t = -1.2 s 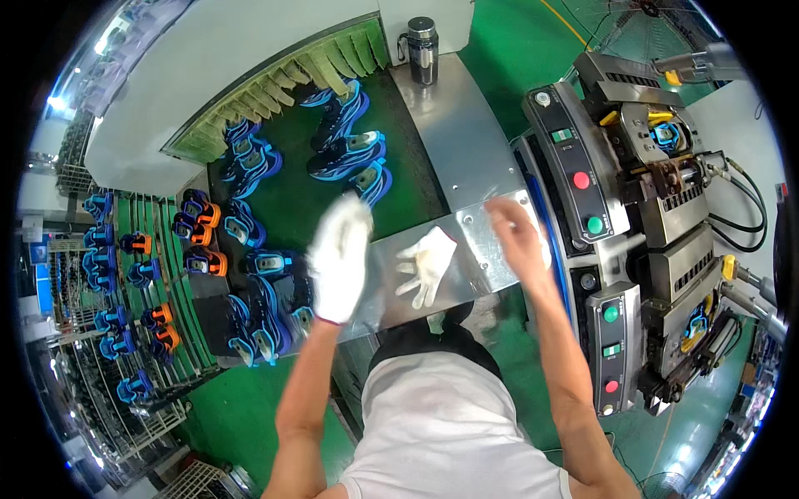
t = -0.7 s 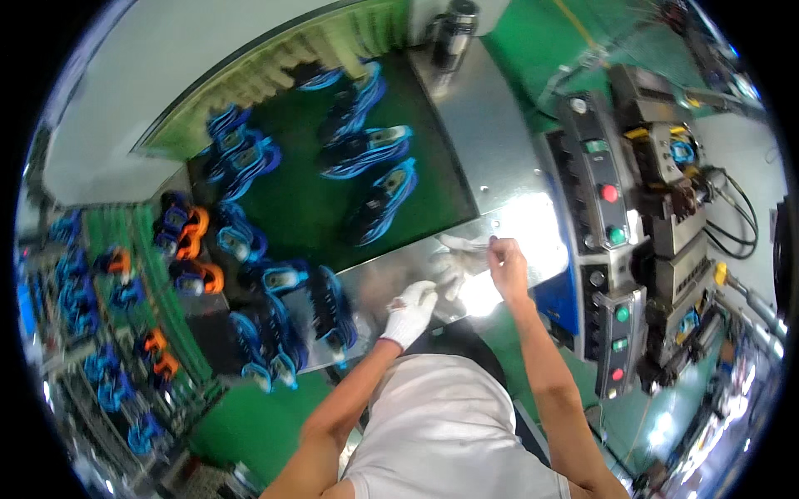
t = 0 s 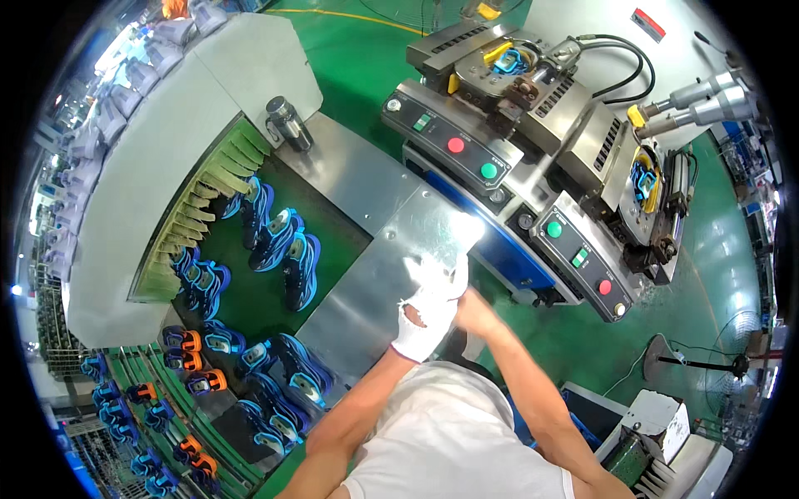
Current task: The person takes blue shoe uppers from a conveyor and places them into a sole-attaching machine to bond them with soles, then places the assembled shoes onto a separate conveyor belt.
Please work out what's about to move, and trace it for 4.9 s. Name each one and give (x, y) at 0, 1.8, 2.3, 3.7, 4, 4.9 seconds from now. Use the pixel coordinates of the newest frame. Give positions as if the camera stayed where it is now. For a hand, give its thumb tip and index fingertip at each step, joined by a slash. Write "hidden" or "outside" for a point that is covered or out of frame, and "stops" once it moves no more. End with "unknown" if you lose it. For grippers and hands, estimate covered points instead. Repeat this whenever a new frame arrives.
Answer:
black and blue sneaker: (644, 181) (644, 181) (644, 181) (644, 181) (634, 180) (405, 263)
black and blue sneaker: (225, 338) (222, 341) (215, 294) (618, 310) (577, 372) (628, 187)
black and blue sneaker: (301, 269) (313, 274) (271, 225) stops
left hand: (454, 302)/(456, 294) (236, 339)/(224, 363) (227, 312)/(224, 312) (657, 202)/(651, 179) (636, 190)/(627, 169) (393, 277)/(356, 255)
right hand: (439, 302)/(430, 282) (305, 277)/(326, 263) (266, 217)/(285, 206) (616, 334)/(612, 327) (576, 389)/(586, 384) (619, 180)/(623, 190)

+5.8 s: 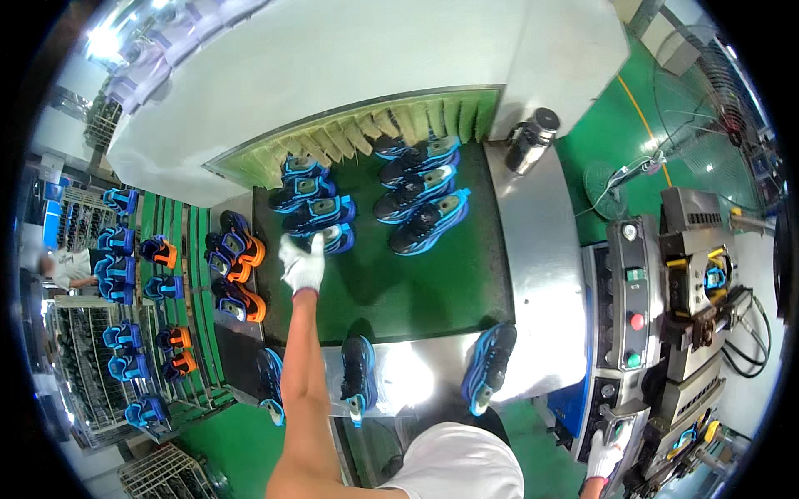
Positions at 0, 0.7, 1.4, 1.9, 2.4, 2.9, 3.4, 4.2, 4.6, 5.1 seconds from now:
black and blue sneaker: (489, 366) (489, 366) (489, 366) (489, 366) (489, 366) (489, 366) (489, 366) outside outside hidden
black and blue sneaker: (715, 277) (715, 277) (708, 269) (710, 279) (522, 353) (486, 353) (493, 348) (556, 476) outside outside
black and blue sneaker: (428, 222) (522, 314) (642, 447) (717, 338) (684, 264) (710, 269) (734, 276) stops
left hand: (320, 237)/(289, 237) (565, 381)/(576, 372) (701, 280)/(706, 249) (697, 288)/(702, 249) (521, 372)/(511, 348) (523, 368)/(500, 349) (484, 376)/(478, 352) (531, 468)/(558, 444) outside outside
right hand: (598, 437)/(627, 423) (530, 378)/(549, 355) (625, 472)/(631, 458) (715, 352)/(713, 345) (698, 269)/(698, 272) (714, 249)/(710, 254) (587, 361)/(620, 338) outside outside outside

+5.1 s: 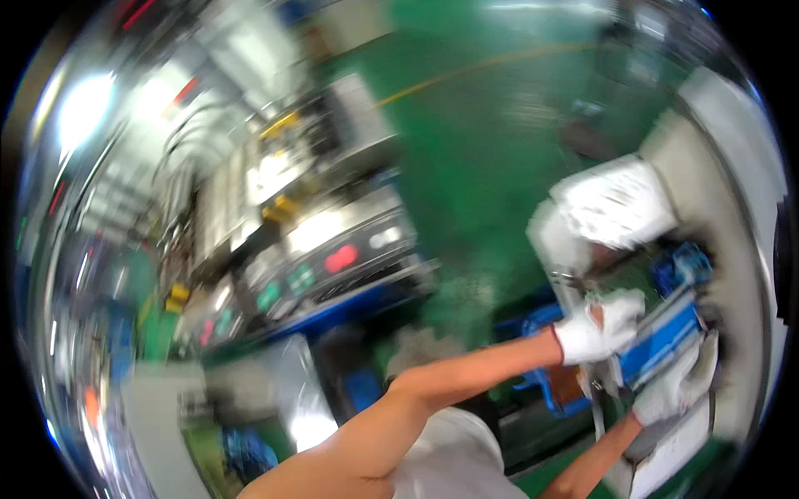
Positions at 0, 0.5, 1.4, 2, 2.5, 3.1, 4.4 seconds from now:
black and blue sneaker: (286, 137) (286, 137) (286, 137) (286, 137) (286, 137) (286, 137) (266, 367)
black and blue sneaker: hidden outside (260, 458) (280, 284) (240, 277) (287, 247) (323, 153)
left hand: (621, 331)/(624, 304) (279, 488)/(281, 491) (255, 461)/(253, 459) (208, 303)/(195, 287) (192, 345)/(194, 330) (238, 246)/(232, 227) (267, 402)/(261, 390)
right hand: (688, 340)/(701, 331) (371, 350)/(375, 336) (276, 449)/(269, 434) (307, 312)/(310, 286) (274, 289)/(278, 278) (314, 288)/(321, 277) (320, 150)/(334, 143)

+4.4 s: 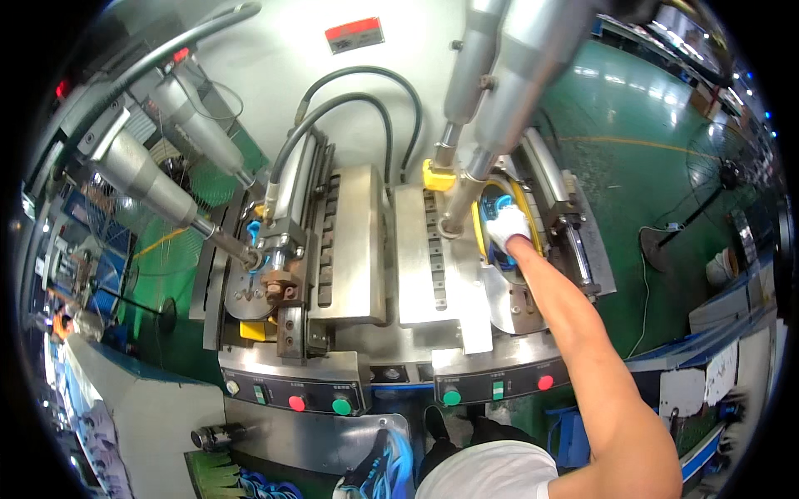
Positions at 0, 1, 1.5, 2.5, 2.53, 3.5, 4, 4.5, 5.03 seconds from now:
black and blue sneaker: (381, 468) (353, 468) stops
black and blue sneaker: (255, 246) (255, 246) (255, 246) (255, 246) (255, 246) (266, 256) (273, 470) outside (342, 489)
black and blue sneaker: (502, 227) (513, 212) stops
black and blue sneaker: hidden outside (294, 497) (281, 486) (276, 478) (417, 385) (300, 248) (324, 207) (264, 242)
left hand: (368, 498)/(349, 478) (292, 497)/outside (295, 495)/(290, 498) (318, 455)/(314, 449) (325, 452)/(320, 444) (268, 257)/(248, 252) (300, 487)/(287, 489) outside (375, 479)/(362, 485)
right hand: (486, 214)/(499, 210) (450, 420)/(435, 386) (389, 491)/(377, 466) (350, 498)/(336, 454) (341, 492)/(335, 455) (435, 412)/(437, 378) (283, 236)/(285, 234) (301, 213)/(304, 210) (328, 376)/(303, 344)

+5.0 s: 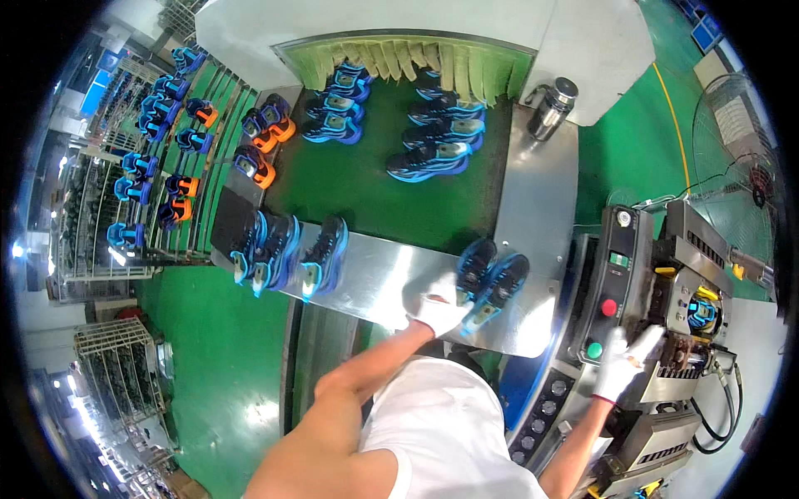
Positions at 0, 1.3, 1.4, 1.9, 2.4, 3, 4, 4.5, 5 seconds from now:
black and blue sneaker: (472, 271) hidden hidden hidden hidden (495, 291) stops
black and blue sneaker: (636, 496) (636, 496) (636, 496) (636, 496) (636, 496) (636, 496) (636, 496) (614, 490) (628, 464)
black and blue sneaker: (332, 130) (491, 284) (544, 320) outside outside outside outside outside outside
left hand: (471, 306)/(456, 278) (487, 309)/(494, 300) (524, 365)/(538, 364) (608, 477)/(629, 472) (613, 474)/(631, 468) (574, 453)/(598, 443) (589, 486)/(609, 480) (617, 483)/(634, 467) (633, 461)/(634, 452)
right hand: (621, 332)/(653, 322) (451, 312)/(485, 305) (489, 338)/(514, 336) outside outside outside outside outside outside

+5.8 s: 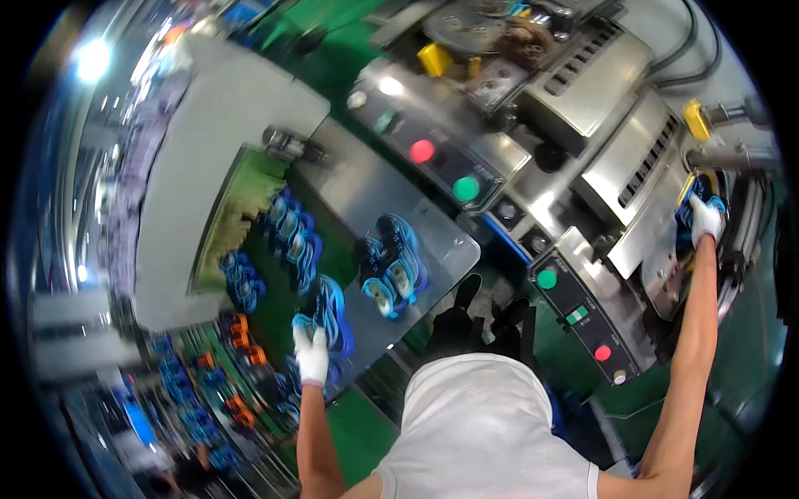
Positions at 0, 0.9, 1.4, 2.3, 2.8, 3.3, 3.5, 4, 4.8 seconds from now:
black and blue sneaker: (325, 314) (370, 280) stops
black and blue sneaker: outside outside outside outside outside (517, 27) (521, 30) (404, 20) (337, 283)
black and blue sneaker: (702, 210) (728, 219) (728, 219) (728, 219) (728, 219) (728, 219) (728, 219) (728, 219) hidden
black and blue sneaker: (303, 262) (315, 261) (293, 269) (593, 238) (548, 226) (561, 233) (560, 259) (547, 114) (551, 43)
left hand: (323, 330)/(309, 317) (319, 256)/(305, 261) (311, 280)/(310, 272) (428, 103)/(424, 69) (401, 123)/(400, 91) (508, 58)/(516, 35) (518, 52)/(522, 31) (411, 72)/(399, 32) (361, 301)/(340, 295)
right hand: (690, 190)/(700, 204) (510, 312)/(539, 282) (318, 306)/(322, 274) (586, 315)/(572, 227) (545, 288)/(549, 240) (550, 289)/(575, 242) (553, 297)/(578, 262) (546, 148)/(560, 136) (530, 32)/(532, 39)

